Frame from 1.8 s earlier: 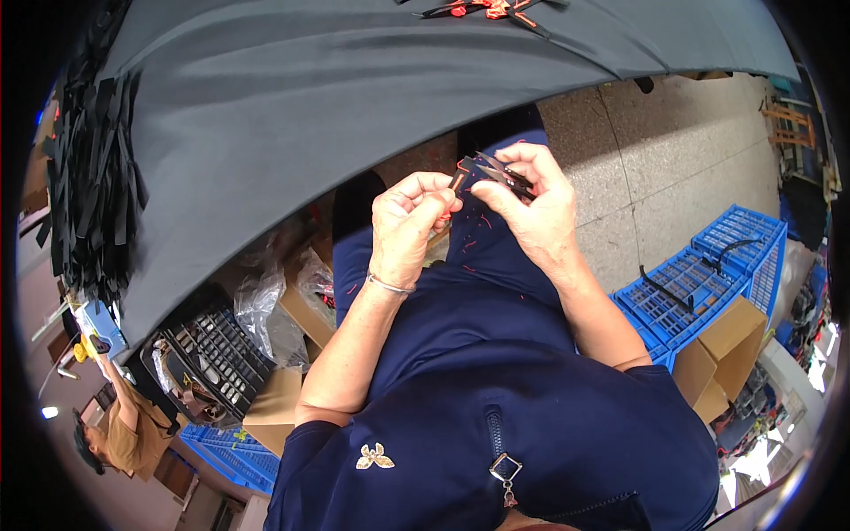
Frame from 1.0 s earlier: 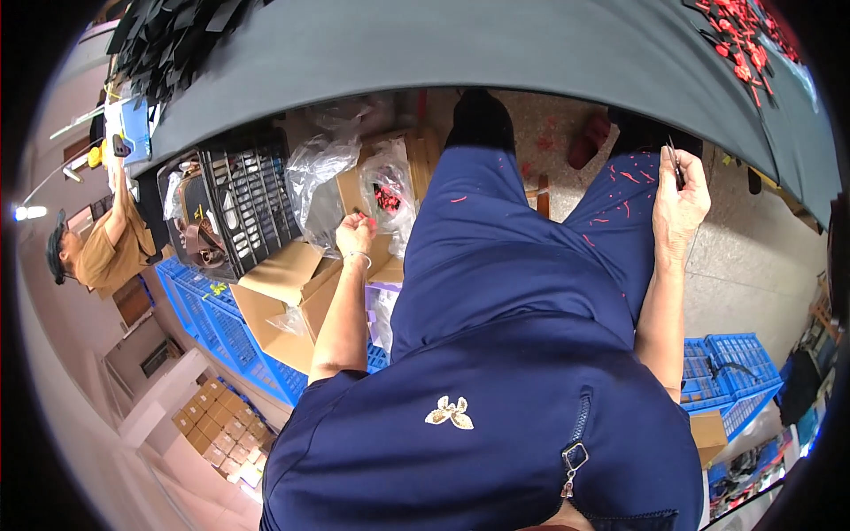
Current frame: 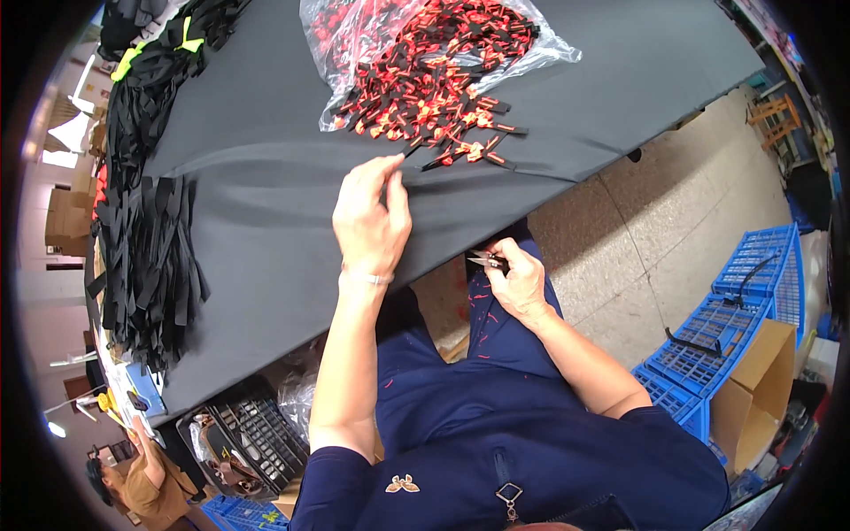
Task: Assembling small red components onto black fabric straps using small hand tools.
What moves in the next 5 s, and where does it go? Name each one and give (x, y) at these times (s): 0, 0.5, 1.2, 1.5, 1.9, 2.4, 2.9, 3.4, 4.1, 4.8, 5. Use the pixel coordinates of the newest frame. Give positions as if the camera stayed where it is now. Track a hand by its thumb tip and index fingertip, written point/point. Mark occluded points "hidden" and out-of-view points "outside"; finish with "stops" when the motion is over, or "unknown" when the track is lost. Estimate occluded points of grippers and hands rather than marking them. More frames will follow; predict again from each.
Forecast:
small thread snips: (489, 260) (486, 263) (497, 307) (472, 301) (474, 298) (487, 298) (478, 301) (491, 287) (485, 286) (482, 302) (487, 300)
black strap with red slider: hidden (386, 128) (439, 294) (450, 298) (458, 297) (460, 295) (460, 293) (461, 294) (470, 298) (464, 285) (463, 283)
left hand: (395, 176)/(398, 161) (399, 140)/(394, 140) (419, 307)/(429, 299) (433, 310)/(442, 305) (440, 307)/(450, 304) (447, 306)/(455, 307) (447, 304)/(457, 303) (451, 306)/(458, 304) (464, 313)/(469, 309) (458, 308)/(462, 304) (458, 306)/(463, 303)
right hand: (492, 261)/(494, 253) (488, 264)/(493, 255) (481, 306)/(490, 287) (470, 311)/(482, 287) (476, 307)/(486, 290) (481, 301)/(481, 285) (481, 305)/(491, 293) (477, 293)/(491, 280) (467, 294)/(470, 277) (482, 309)/(491, 296) (487, 306)/(496, 297)

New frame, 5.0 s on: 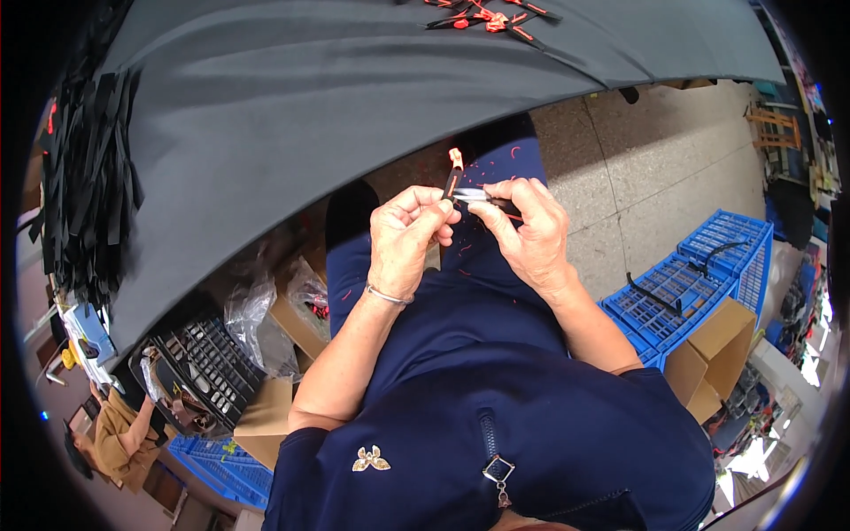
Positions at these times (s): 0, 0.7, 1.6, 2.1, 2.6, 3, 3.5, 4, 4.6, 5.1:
small thread snips: (481, 198) (489, 164) (484, 158) (483, 158) (472, 157) (468, 159) (485, 178) (478, 165) (471, 167) (480, 166)
black strap with red slider: (453, 174) (315, 325) hidden hidden hidden hidden hidden hidden hidden hidden
black strap with red slider: hidden hidden hidden hidden outside outside (439, 146) (449, 155) stops
left hand: (444, 201)/(450, 199) (317, 328)/(320, 328) (342, 221)/(347, 211) outside outside outside (411, 163)/(415, 156) (422, 175)/(426, 169) (431, 176)/(437, 172) (432, 174)/(438, 170)
right hand: (479, 205)/(493, 195) (474, 166)/(483, 154) (471, 155)/(487, 150) (470, 157)/(491, 154) (461, 158)/(483, 154) (454, 161)/(479, 157) (471, 188)/(490, 167) (472, 177)/(497, 155) (469, 178)/(488, 155) (474, 176)/(498, 157)

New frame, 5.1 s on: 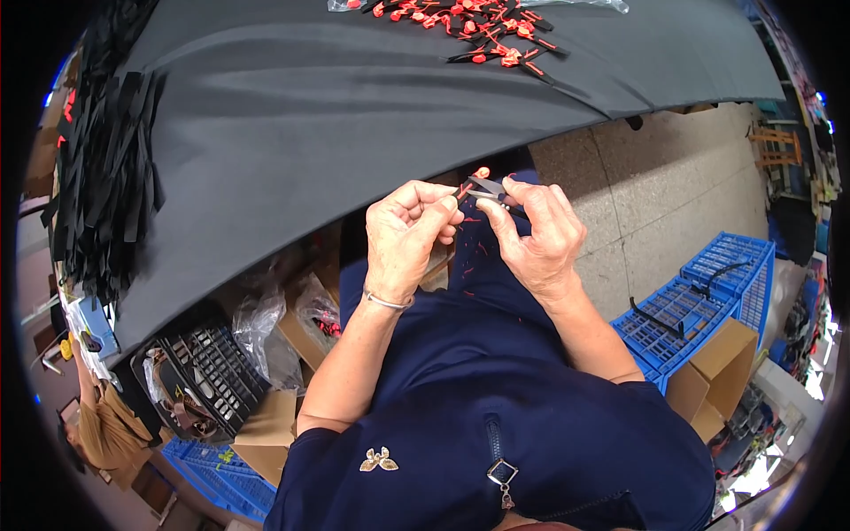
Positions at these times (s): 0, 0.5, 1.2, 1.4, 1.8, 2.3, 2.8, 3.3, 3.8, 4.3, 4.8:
small thread snips: (494, 192) (489, 201) (487, 207) (483, 206) (476, 210) (477, 192) (483, 191) (474, 213) (480, 218) (486, 207) (498, 189)
black strap with red slider: (469, 186) (468, 191) (465, 190) (464, 190) (468, 202) (456, 206) (458, 213) (464, 191) (463, 203) (404, 219) (316, 339)
left hand: (451, 198)/(456, 194) (448, 205)/(456, 207) (447, 202)/(455, 204) (443, 204)/(451, 204) (441, 212)/(449, 212) (443, 218)/(445, 217) (445, 220)/(450, 216) (443, 217)/(452, 213) (446, 220)/(456, 216) (388, 243)/(393, 238) (315, 351)/(313, 347)
right hand: (488, 201)/(511, 185) (477, 211)/(492, 198) (482, 213)/(499, 203) (482, 212)/(498, 201) (477, 217)/(496, 202) (462, 198)/(463, 187) (462, 199)/(462, 186) (473, 221)/(488, 208) (481, 224)/(492, 214) (479, 215)/(492, 206) (486, 191)/(494, 180)

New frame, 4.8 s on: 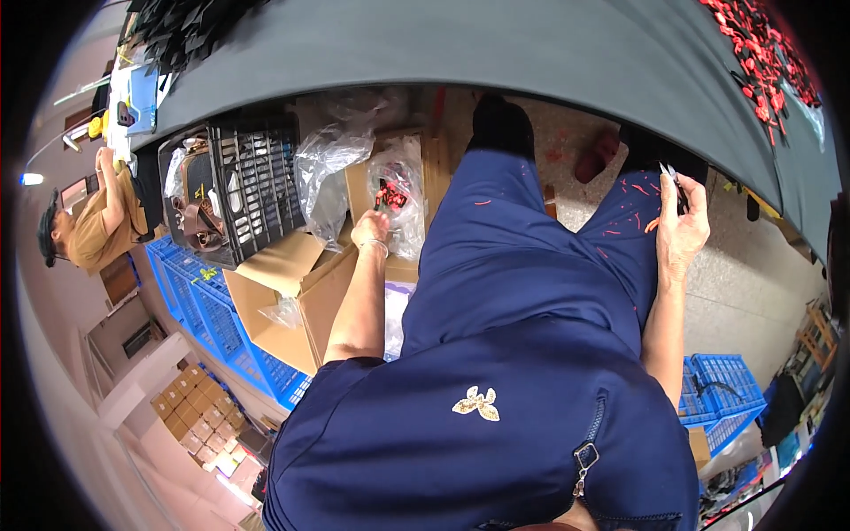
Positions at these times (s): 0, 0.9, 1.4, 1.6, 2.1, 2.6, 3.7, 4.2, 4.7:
small thread snips: (676, 186) (675, 184) (676, 187) (680, 188) (703, 193) (689, 189) (696, 194) (690, 210) (678, 205)
black strap with red slider: (742, 83) (742, 83) (734, 64) (719, 61) (704, 155) (692, 167) (675, 191) (674, 175) (670, 181)
left hand: (373, 213)/(373, 207) (718, 52)/(729, 44) (715, 56)/(708, 48) (703, 66)/(700, 64) (686, 165)/(683, 160) (673, 173)/(673, 175) (657, 190)/(657, 190) (654, 178)/(654, 175) (653, 183)/(655, 180)
right hand: (667, 179)/(676, 176) (665, 182)/(686, 182) (667, 184)/(683, 187) (669, 186)/(685, 187) (693, 201)/(718, 196) (687, 198)/(702, 197) (680, 185)/(683, 180) (684, 209)/(694, 211) (672, 208)/(686, 210)

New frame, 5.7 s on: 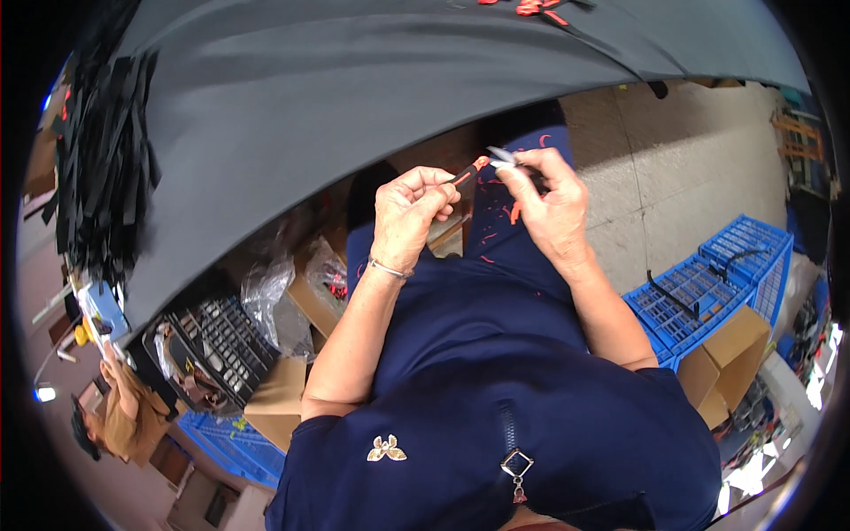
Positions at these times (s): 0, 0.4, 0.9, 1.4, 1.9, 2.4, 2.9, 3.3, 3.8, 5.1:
small thread snips: (511, 162) (520, 151) (518, 151) (504, 148) (512, 149) (509, 150) (505, 150) (520, 146) (530, 141) (513, 162)
black strap with red slider: (469, 171) (333, 258) (328, 310) hidden hidden hidden hidden hidden hidden hidden
black strap with red slider: hidden hidden hidden hidden hidden outside outside (473, 129) (492, 161) (485, 148)
left hand: (444, 188)/(451, 182) (332, 268)/(335, 263) (320, 316)/(320, 313) (352, 181)/(355, 165) outside outside (366, 28)/(380, 28) (437, 144)/(446, 148) (436, 144)/(471, 153) (469, 165)/(477, 163)
right hand: (503, 171)/(518, 165) (511, 154)/(520, 144) (506, 152)/(517, 142) (496, 151)/(513, 146) (500, 154)/(522, 147) (498, 154)/(519, 148) (494, 156)/(516, 150) (503, 157)/(505, 136) (505, 143)/(501, 151) (515, 176)/(534, 157)

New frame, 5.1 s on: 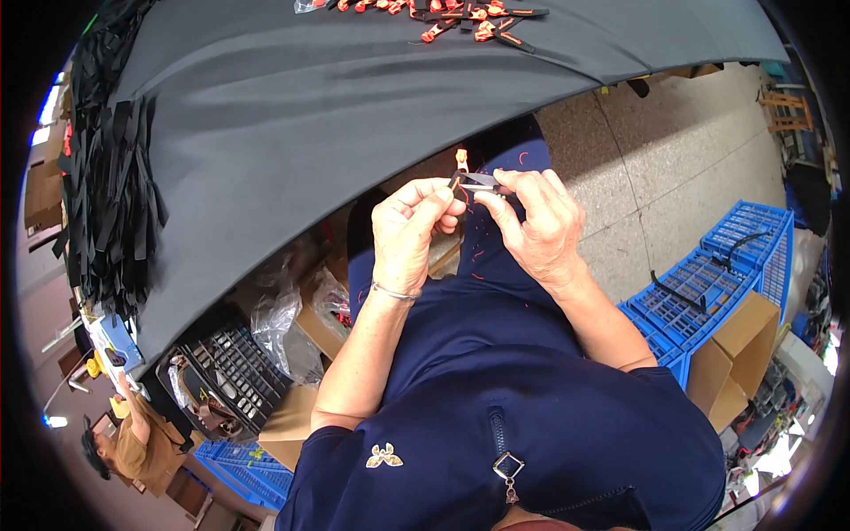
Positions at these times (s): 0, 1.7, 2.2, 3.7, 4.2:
small thread snips: (485, 183) (490, 176) (502, 173) (472, 187) (470, 191)
black strap with red slider: (458, 173) (472, 193) (482, 185) (453, 181) (458, 182)
left hand: (445, 190)/(453, 187) (461, 197)/(462, 187) (475, 207)/(469, 195) (436, 191)/(445, 192) (438, 195)/(448, 195)
right hand: (489, 196)/(503, 175) (483, 186)/(479, 199) (481, 184)/(481, 194) (471, 193)/(485, 186) (475, 194)/(488, 189)

